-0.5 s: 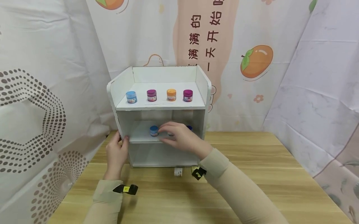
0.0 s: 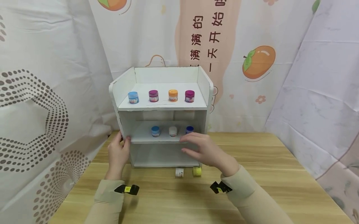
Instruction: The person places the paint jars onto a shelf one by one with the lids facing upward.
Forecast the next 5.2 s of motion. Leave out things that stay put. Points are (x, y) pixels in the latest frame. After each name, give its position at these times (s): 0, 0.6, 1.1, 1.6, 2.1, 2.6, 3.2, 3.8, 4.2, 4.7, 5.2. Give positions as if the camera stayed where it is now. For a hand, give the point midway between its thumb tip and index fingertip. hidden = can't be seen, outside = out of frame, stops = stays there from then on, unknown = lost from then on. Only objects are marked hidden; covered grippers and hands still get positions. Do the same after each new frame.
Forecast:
yellow paint jar: (243, 182) (243, 182) (243, 182) (243, 182) (243, 182) (243, 184) (238, 181) (224, 177) stops
right hand: (183, 148) (206, 149) (215, 150) (226, 148) (232, 163) (240, 178) (237, 178) (223, 175) (224, 172) (226, 176) (225, 177)

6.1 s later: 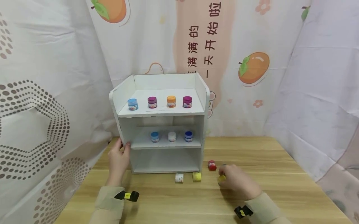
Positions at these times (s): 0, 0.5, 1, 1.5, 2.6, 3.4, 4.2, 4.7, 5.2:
yellow paint jar: (223, 179) (222, 178) (214, 173) (198, 167) (159, 143) (144, 133) (144, 137) (140, 137) (139, 137)
right hand: (224, 181) (224, 180) (214, 176) (198, 170) (162, 144) (144, 134) (145, 139) (142, 138) (140, 137)

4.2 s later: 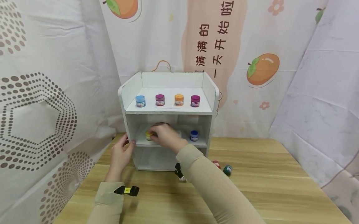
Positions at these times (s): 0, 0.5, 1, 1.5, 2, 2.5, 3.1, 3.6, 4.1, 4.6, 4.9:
right hand: (151, 137) (148, 135) (146, 134) (154, 131) (178, 149) (213, 144) (229, 146) (232, 154) (233, 162) (231, 167) (231, 169)

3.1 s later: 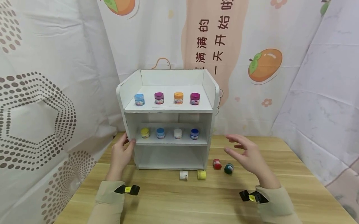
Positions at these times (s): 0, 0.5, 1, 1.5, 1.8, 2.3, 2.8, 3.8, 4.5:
right hand: (230, 144) (233, 152) (234, 160) (232, 166) (232, 168) (232, 168) (234, 164) (233, 170) (235, 167)

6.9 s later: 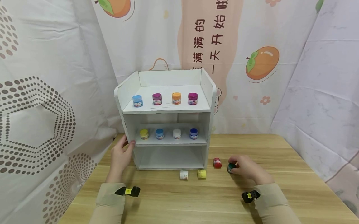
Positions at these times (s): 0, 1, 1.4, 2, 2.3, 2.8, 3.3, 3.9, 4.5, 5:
dark green paint jar: (231, 168) (230, 161) (221, 162) (200, 164) (194, 163) (191, 160) (190, 160) (190, 160) stops
right hand: (234, 169) (231, 162) (221, 164) (201, 166) (196, 165) (194, 161) (195, 159) (196, 158) (192, 160) (200, 160)

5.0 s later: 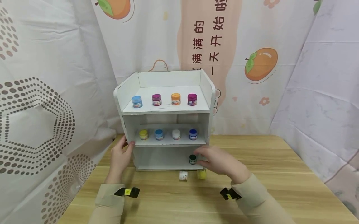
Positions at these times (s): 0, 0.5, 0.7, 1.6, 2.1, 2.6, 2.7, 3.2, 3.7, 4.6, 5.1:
red paint jar: (216, 164) (216, 164) (216, 164) (216, 164) (215, 162) (217, 161) (216, 161) (219, 156) (218, 158) (217, 165) (217, 165)
right hand: (199, 161) (215, 151) (219, 151) (219, 160) (217, 161) (218, 163) (217, 162) (220, 158) (220, 161) (218, 167) (218, 165)

